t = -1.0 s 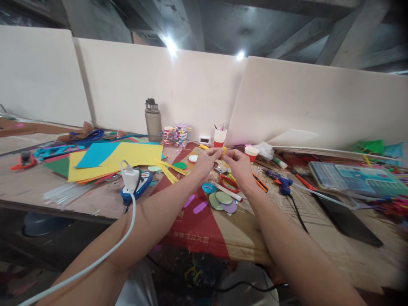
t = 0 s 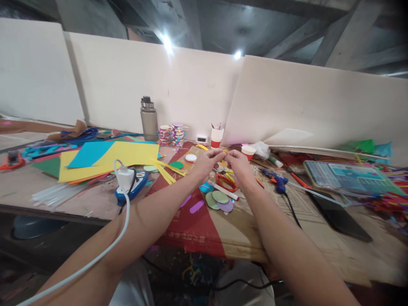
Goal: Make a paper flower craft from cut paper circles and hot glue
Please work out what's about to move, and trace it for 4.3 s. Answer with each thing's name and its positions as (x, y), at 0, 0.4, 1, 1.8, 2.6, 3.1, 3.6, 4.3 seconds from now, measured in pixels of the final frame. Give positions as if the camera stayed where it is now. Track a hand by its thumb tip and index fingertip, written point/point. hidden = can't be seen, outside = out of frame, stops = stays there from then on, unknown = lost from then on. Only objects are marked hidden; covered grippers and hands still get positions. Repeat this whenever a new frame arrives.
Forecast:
small yellow paper strip: (225, 152) (225, 152) (222, 151) (217, 147) (220, 146) (220, 146) (220, 147) (222, 149)
left hand: (228, 153)/(228, 153) (227, 154)/(226, 155) (225, 152)/(224, 154) (218, 146)/(216, 148) (220, 146)/(219, 150) stops

